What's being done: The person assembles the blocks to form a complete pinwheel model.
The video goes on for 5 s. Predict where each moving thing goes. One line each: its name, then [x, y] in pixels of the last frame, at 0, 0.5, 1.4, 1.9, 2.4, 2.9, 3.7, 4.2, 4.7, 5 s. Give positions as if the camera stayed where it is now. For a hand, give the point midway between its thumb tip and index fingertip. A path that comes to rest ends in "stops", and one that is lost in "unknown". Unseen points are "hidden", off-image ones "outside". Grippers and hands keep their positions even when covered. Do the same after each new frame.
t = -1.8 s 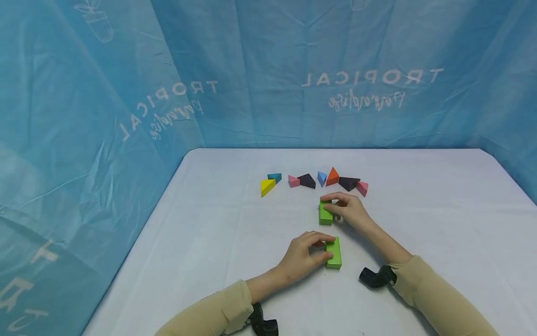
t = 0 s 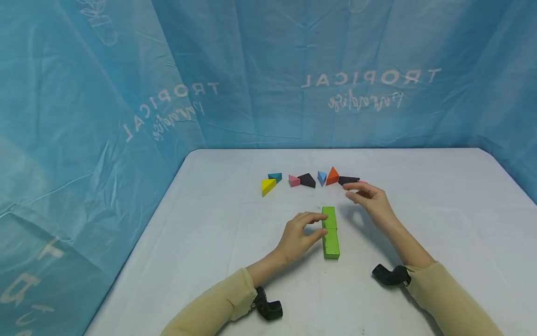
pink triangular block: [362, 187] [362, 187] [368, 189] [369, 192] [366, 193] [366, 192] [368, 193] [366, 183] [332, 197] [332, 198]
right hand: [340, 190] [363, 179] [362, 182] [360, 188] [360, 190] [362, 188] [360, 192] [357, 185] [325, 196] [324, 193]

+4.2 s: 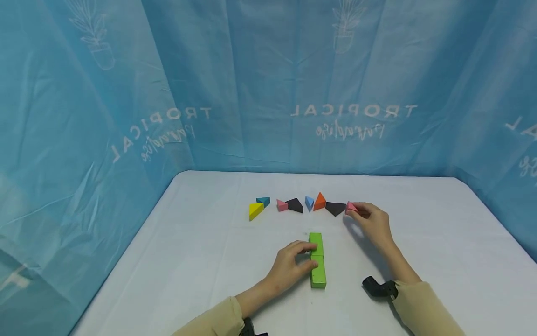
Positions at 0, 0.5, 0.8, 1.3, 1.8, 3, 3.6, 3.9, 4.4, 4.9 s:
pink triangular block: [351, 207] [318, 220] [318, 221] [314, 225] stops
black quadrilateral block: [336, 208] [336, 208] [336, 208] [336, 208] [336, 208] [336, 207] [335, 207] [336, 203] [321, 218] [319, 223]
right hand: [342, 209] [311, 219] [310, 216] [307, 221] [305, 226] [331, 207] [330, 207] [331, 205] [317, 217] [316, 215]

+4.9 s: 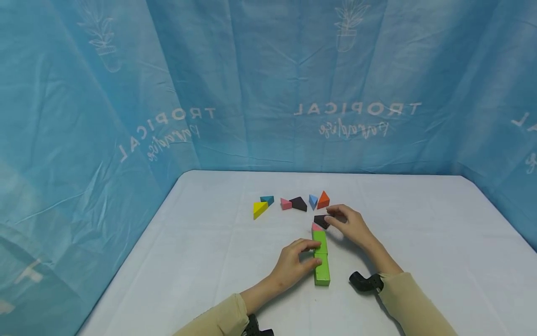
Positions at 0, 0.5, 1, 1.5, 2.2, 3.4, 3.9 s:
orange triangular block: [324, 201] [324, 201] [324, 201] [324, 201] [324, 201] [335, 195] hidden
right hand: [319, 213] [318, 215] [318, 219] [315, 221] [322, 197] [331, 189] [311, 192]

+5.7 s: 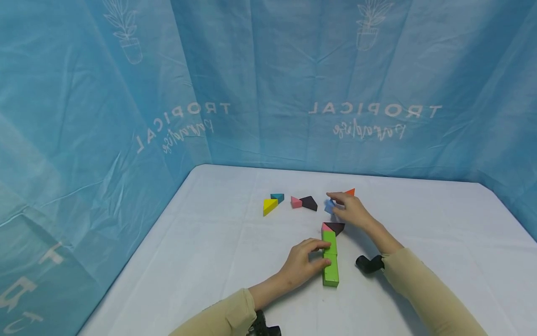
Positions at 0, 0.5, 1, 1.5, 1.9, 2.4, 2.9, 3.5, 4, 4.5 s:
light blue triangular block: [329, 205] [329, 206] [324, 209] [323, 209] [326, 213] stops
right hand: [324, 200] [321, 204] [321, 206] [316, 208] [319, 211] [321, 209] [317, 213] stops

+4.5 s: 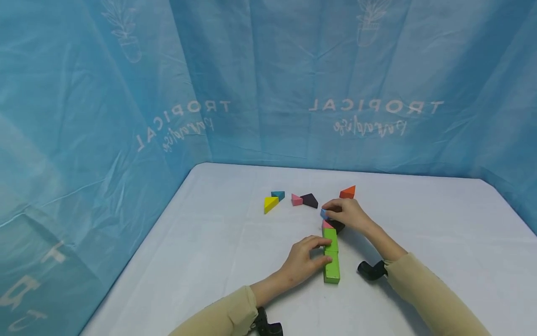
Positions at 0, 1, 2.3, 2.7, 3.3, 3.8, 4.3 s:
right hand: [318, 211] [321, 214] [350, 179] [351, 180] [347, 185] [345, 189] [344, 184]

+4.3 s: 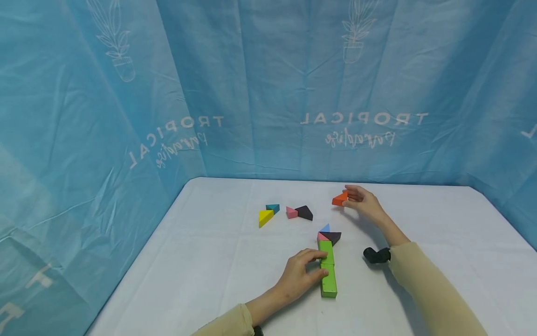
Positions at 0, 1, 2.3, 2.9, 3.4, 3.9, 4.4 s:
orange triangular block: [341, 199] [323, 215] [323, 218] stops
right hand: [337, 194] [317, 209] [325, 202] [317, 212] [315, 213] [324, 202] [329, 234]

